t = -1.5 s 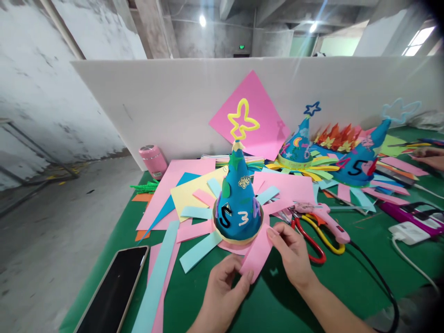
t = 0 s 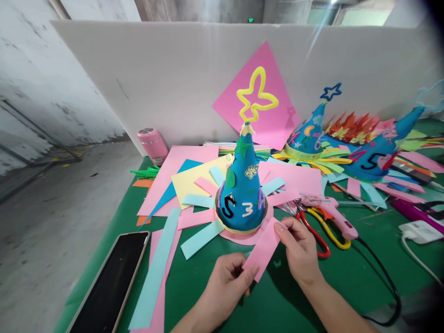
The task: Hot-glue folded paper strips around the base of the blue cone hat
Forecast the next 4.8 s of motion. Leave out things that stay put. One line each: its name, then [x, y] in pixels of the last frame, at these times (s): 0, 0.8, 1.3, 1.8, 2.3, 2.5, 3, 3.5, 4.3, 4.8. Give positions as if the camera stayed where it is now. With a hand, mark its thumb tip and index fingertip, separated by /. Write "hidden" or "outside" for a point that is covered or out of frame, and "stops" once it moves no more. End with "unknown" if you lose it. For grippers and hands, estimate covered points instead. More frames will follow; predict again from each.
folded pink paper strip: [262, 250] [264, 268] [248, 280] [226, 281] [208, 272] [210, 262] [220, 255] stops
pink hot glue gun: [332, 212] [332, 212] [332, 212] [332, 210] [369, 202] [337, 223] [273, 260] [254, 254] [248, 254] [249, 255]
left hand: [261, 264]/[248, 287] [260, 262]/[257, 246] [255, 254]/[248, 269] [229, 268]/[230, 279] [213, 251]/[213, 260] [212, 254]/[213, 261] [219, 254]/[223, 259] [217, 255]/[224, 254] stops
right hand: [278, 225]/[283, 238] [273, 244]/[279, 258] [309, 227]/[307, 220] [333, 222]/[334, 219] [374, 220]/[369, 212] [340, 248]/[333, 232] [282, 290]/[272, 260] [268, 276]/[257, 254] [258, 276]/[253, 252] [259, 275]/[253, 252]

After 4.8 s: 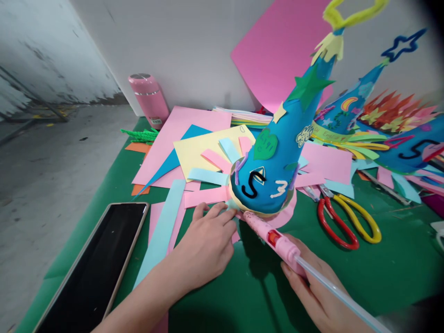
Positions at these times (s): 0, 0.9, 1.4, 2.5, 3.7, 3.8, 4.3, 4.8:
pink hot glue gun: [276, 241] [278, 242] [278, 242] [282, 244] [299, 252] [300, 253] [278, 243] [286, 244]
right hand: [286, 265]/[274, 237] [290, 266]/[276, 238] [291, 266]/[277, 238] [298, 268]/[279, 241] [309, 280]/[293, 255] [309, 282]/[293, 254] [293, 268]/[276, 239] [298, 274]/[284, 243]

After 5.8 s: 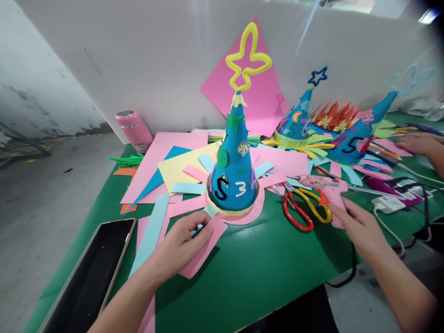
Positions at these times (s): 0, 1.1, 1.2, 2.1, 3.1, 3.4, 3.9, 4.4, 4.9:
folded pink paper strip: [205, 246] [206, 249] [207, 249] [190, 240] [233, 260] [230, 251] [224, 250] stops
pink hot glue gun: [327, 191] [316, 192] stops
left hand: [213, 225]/[207, 239] [217, 225]/[215, 235] [218, 226]/[216, 235] [198, 218]/[194, 224] [219, 226]/[222, 223] [216, 227]/[225, 225] [215, 234]/[225, 226] [215, 236]/[228, 226] [214, 237]/[228, 225]
right hand: [328, 204]/[325, 198] [223, 228]/[230, 228] [224, 228]/[231, 228] [232, 167]/[239, 138] [242, 244]/[241, 248] [239, 234]/[238, 239] [233, 229]/[232, 233] [233, 227]/[231, 229] [233, 228]/[233, 226]

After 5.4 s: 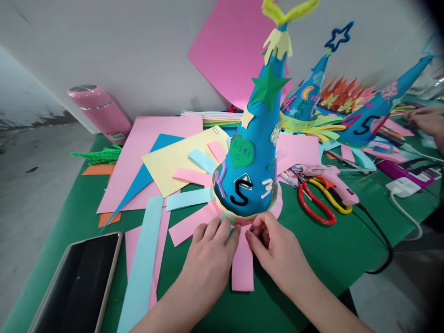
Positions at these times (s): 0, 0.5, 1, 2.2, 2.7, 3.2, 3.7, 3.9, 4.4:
folded pink paper strip: [243, 260] [243, 260] [244, 260] [245, 260] [244, 259] [244, 258] [244, 255] [243, 258] [255, 262]
left hand: [226, 242]/[239, 227] [224, 244]/[239, 227] [224, 244]/[240, 226] [224, 244]/[241, 226] [224, 244]/[241, 226] [227, 242]/[239, 223] [231, 240]/[243, 224] [228, 240]/[246, 224] [253, 275]/[255, 257]
right hand: [253, 232]/[254, 234] [257, 239]/[247, 234] [257, 236]/[245, 229] [255, 239]/[243, 225] [255, 235]/[241, 224] [258, 236]/[243, 224] [259, 237]/[243, 224] [259, 237]/[244, 226] [269, 236]/[250, 228]

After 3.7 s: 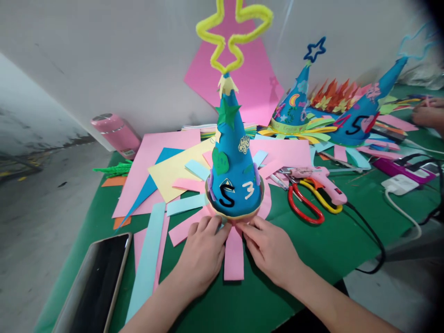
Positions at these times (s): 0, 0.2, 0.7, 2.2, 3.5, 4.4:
folded pink paper strip: [234, 253] [233, 254] [238, 255] [236, 253] [234, 262] [233, 253]
light blue paper strip: [146, 263] [146, 263] [146, 263] [146, 263] [160, 251] [154, 252]
left hand: [221, 238]/[234, 225] [218, 238]/[236, 224] [234, 266]/[240, 252] [254, 307]/[243, 280] [157, 290]/[153, 275] [148, 284]/[145, 269]
right hand: [247, 236]/[234, 225] [247, 236]/[234, 226] [253, 234]/[238, 227] [248, 236]/[231, 225] [239, 259]/[223, 248] outside

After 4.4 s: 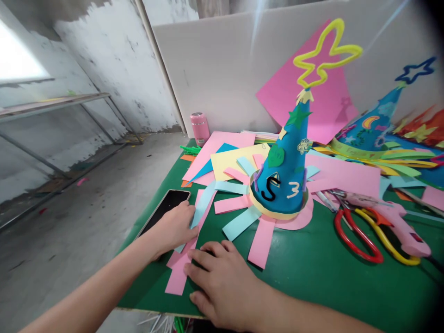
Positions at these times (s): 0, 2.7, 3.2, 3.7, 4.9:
light blue paper strip: [198, 214] hidden [323, 242] [326, 258] [338, 270]
right hand: [190, 301]/[186, 271] [224, 276]/[213, 243] [329, 214]/[322, 214] [333, 260]/[315, 234] [324, 273]/[320, 285]

